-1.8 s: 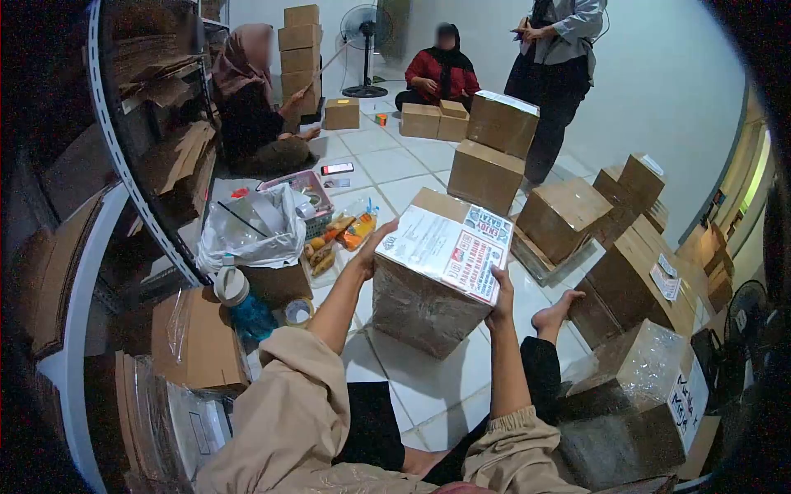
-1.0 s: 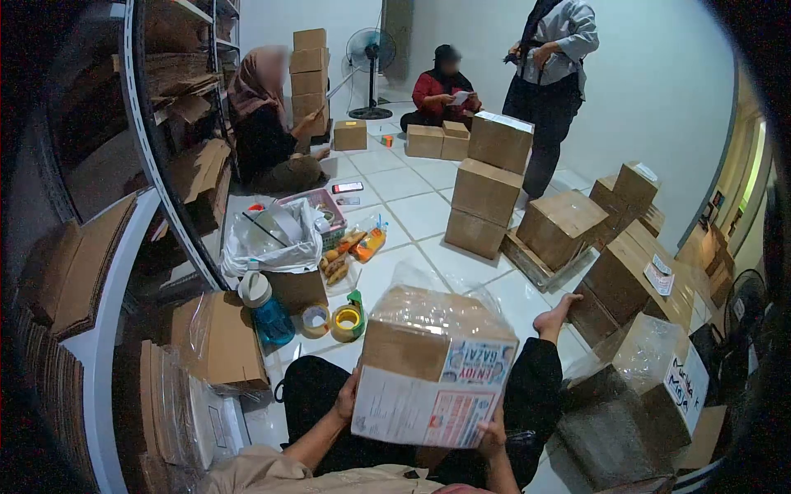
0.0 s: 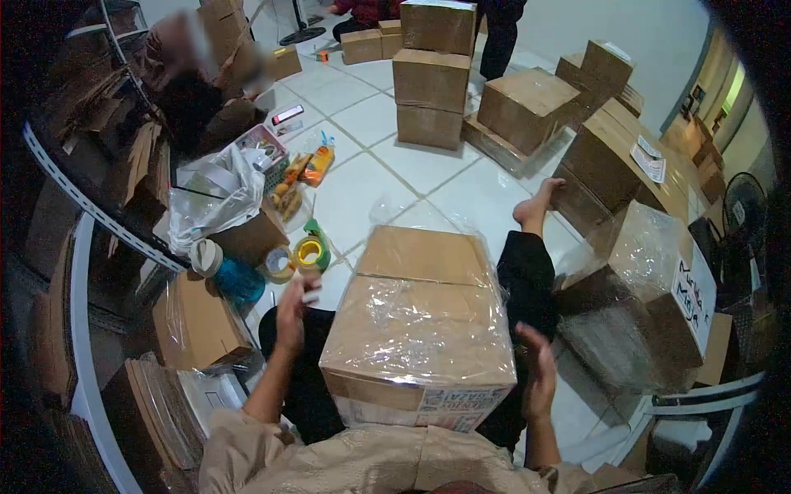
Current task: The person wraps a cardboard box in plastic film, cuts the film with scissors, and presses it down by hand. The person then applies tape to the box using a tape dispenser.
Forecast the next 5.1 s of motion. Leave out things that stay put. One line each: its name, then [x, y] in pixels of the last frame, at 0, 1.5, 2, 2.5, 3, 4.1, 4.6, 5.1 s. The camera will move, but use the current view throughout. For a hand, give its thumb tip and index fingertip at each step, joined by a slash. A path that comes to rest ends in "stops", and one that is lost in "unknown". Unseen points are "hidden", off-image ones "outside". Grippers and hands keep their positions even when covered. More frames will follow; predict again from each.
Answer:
clear plastic film: [423, 331] [423, 331] [425, 323] [428, 322] [416, 331] [406, 321] [401, 319] [407, 319]
left hand: [300, 287]/[312, 276] [390, 191]/[383, 179] [399, 253]/[362, 248] [405, 261]/[382, 252] [392, 314]/[387, 303] [396, 263]/[384, 264] [378, 256]/[364, 258] [407, 251]/[390, 240]
right hand: [544, 375]/[521, 389] [496, 194]/[497, 182] [501, 256]/[511, 273] [545, 246]/[548, 249] [422, 310]/[435, 308] [407, 314]/[409, 318] [404, 299]/[412, 295] [416, 284]/[431, 286]

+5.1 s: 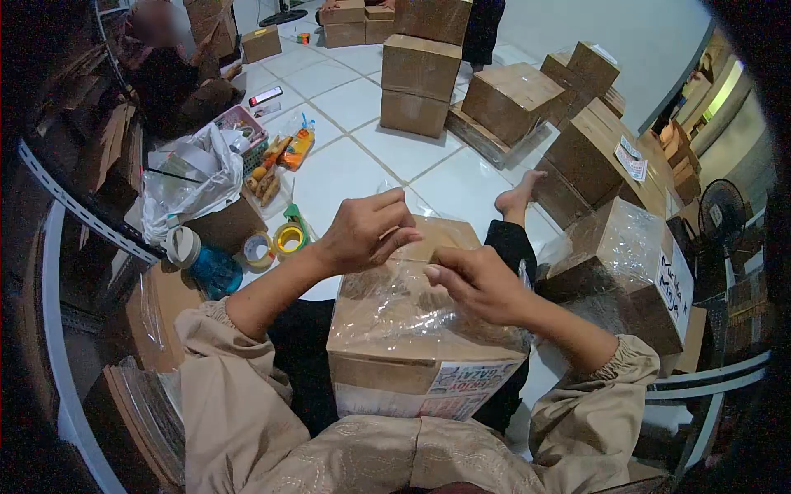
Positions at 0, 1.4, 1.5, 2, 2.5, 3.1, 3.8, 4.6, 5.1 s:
clear plastic film: [408, 309] [462, 314] [461, 314] [454, 327] [451, 321] [429, 326] [426, 325] [434, 309] [419, 314]
left hand: [420, 239]/[401, 228] [419, 302]/[405, 290] [411, 288]/[397, 277] [417, 329]/[409, 303] [383, 302]/[370, 287] [365, 301]/[348, 285] [350, 300]/[333, 283] [338, 259]/[320, 251] [355, 254]/[336, 249]
right hand: [431, 273]/[443, 275] [538, 330]/[560, 323] [539, 337]/[564, 324] [538, 345]/[563, 333] [541, 335]/[554, 324] [498, 341]/[515, 343] [498, 347]/[511, 335] [517, 301]/[535, 293] [464, 416]/[442, 394]

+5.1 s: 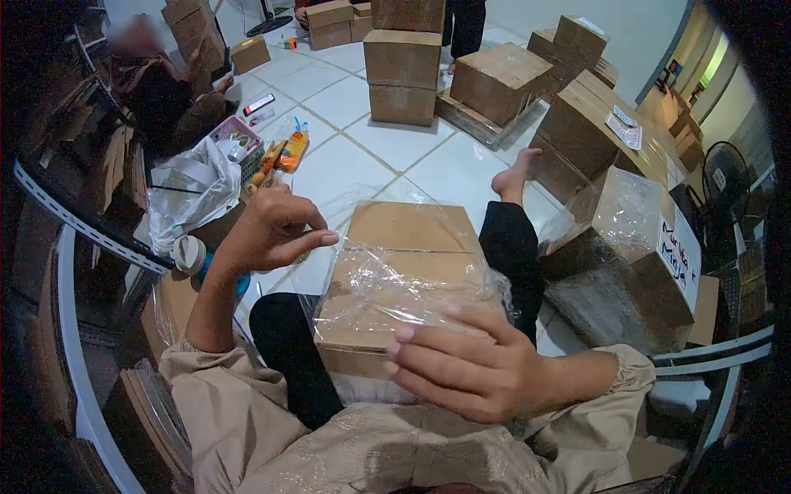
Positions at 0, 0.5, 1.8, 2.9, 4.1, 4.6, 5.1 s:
clear plastic film: [402, 294] [394, 295] [406, 329] [436, 310] [422, 303] [414, 308] [409, 309]
left hand: [331, 239]/[315, 237] [331, 246]/[307, 241] [457, 327]/[446, 313] [450, 238]/[455, 231] [426, 188]/[430, 155] [382, 193]/[379, 179] [400, 146]/[394, 143]
right hand: [442, 391]/[409, 366] [425, 352]/[401, 314] [438, 293]/[421, 283] [496, 273]/[492, 263] [451, 212]/[471, 209] [466, 198]/[470, 201] [556, 180]/[557, 181]

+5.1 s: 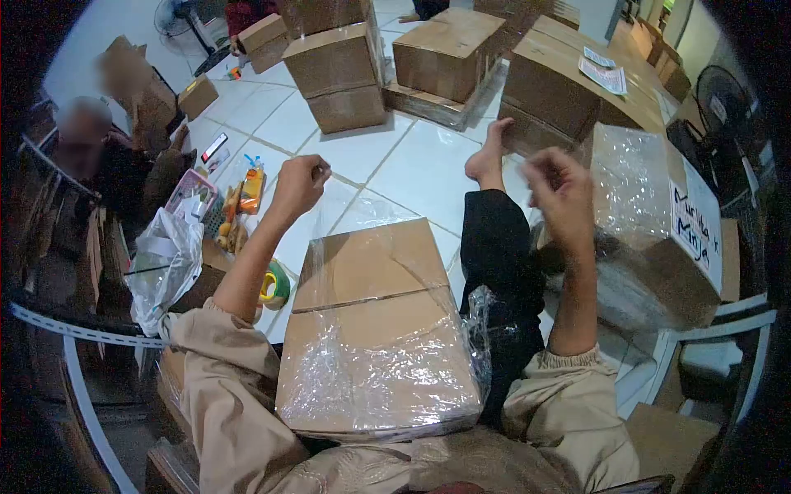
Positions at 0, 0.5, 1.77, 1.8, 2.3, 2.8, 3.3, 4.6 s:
clear plastic film: [383, 352] [419, 369] [446, 362] [445, 362] [453, 360] [449, 360] [447, 357] [427, 364]
left hand: [330, 173]/[322, 171] [448, 333]/[449, 329] [453, 352]/[448, 337] [455, 357]/[451, 341] [438, 391]/[443, 375] [447, 385]/[450, 373] [445, 385]/[450, 372] [466, 323]/[453, 314]
right hand: [521, 174]/[523, 174] [475, 311]/[470, 294] [494, 359]/[469, 346] [496, 360]/[470, 349] [478, 336]/[463, 327] [485, 327]/[479, 320] [480, 326]/[472, 318] [461, 281]/[472, 269]

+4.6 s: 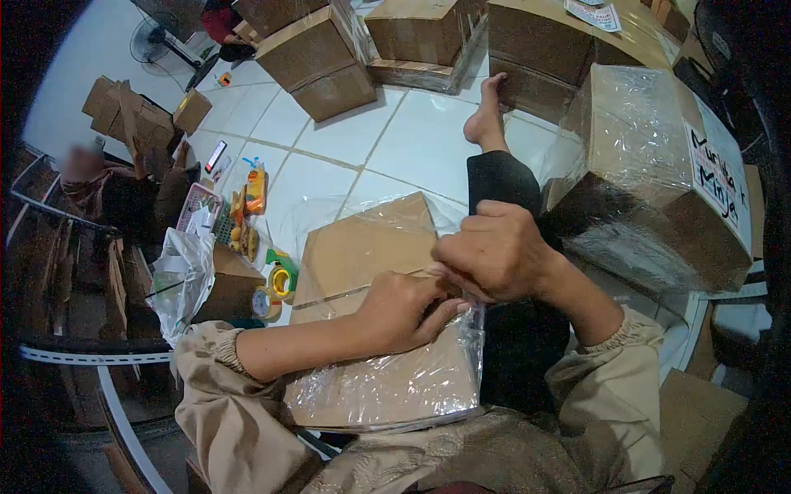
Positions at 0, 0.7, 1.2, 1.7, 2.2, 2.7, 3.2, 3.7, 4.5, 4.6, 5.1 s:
clear plastic film: [414, 358] [381, 360] [370, 354] [351, 352] [352, 348] [356, 350] [380, 358] [372, 356] [353, 366] [352, 368] [341, 358]
left hand: [459, 308]/[446, 299] [376, 245]/[382, 222] [346, 205]/[347, 202] [337, 159]/[340, 155] [326, 175]/[328, 162] [358, 224]/[361, 216] [330, 210]/[332, 205] [324, 216]/[327, 216] [303, 335]/[318, 308] [327, 338]/[328, 322] [331, 298]/[327, 301]
right hand: [440, 266]/[451, 252] [315, 341]/[334, 323] [353, 319]/[359, 304] [332, 326]/[363, 313] [340, 382]/[338, 365] [336, 380]/[339, 358] [397, 232]/[396, 215] [386, 320]/[366, 265] [379, 341]/[358, 275] [378, 344]/[358, 274] [381, 360]/[356, 274]

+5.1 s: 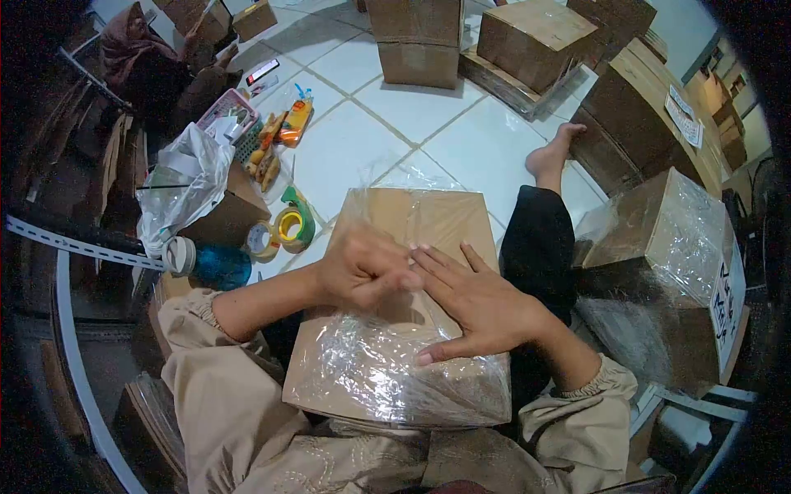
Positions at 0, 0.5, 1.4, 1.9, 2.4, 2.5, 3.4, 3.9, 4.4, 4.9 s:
clear plastic film: [388, 348] [390, 358] [393, 373] [398, 377] [397, 353] [396, 348] [399, 346] stops
left hand: [414, 284]/[399, 283] [471, 344]/[435, 321] [502, 324]/[502, 292] [489, 360]/[534, 374] [406, 241]/[421, 221] [403, 236]/[398, 224] [469, 233]/[450, 215] [426, 122]/[422, 127] [413, 148]/[407, 147] [390, 234]/[396, 228]
right hand: [426, 361]/[423, 261] [430, 365]/[402, 296] [444, 360]/[446, 331] [415, 330]/[403, 312] [419, 323]/[396, 309] [415, 320]/[391, 306] [398, 303]/[393, 288] [400, 305]/[409, 229] stops

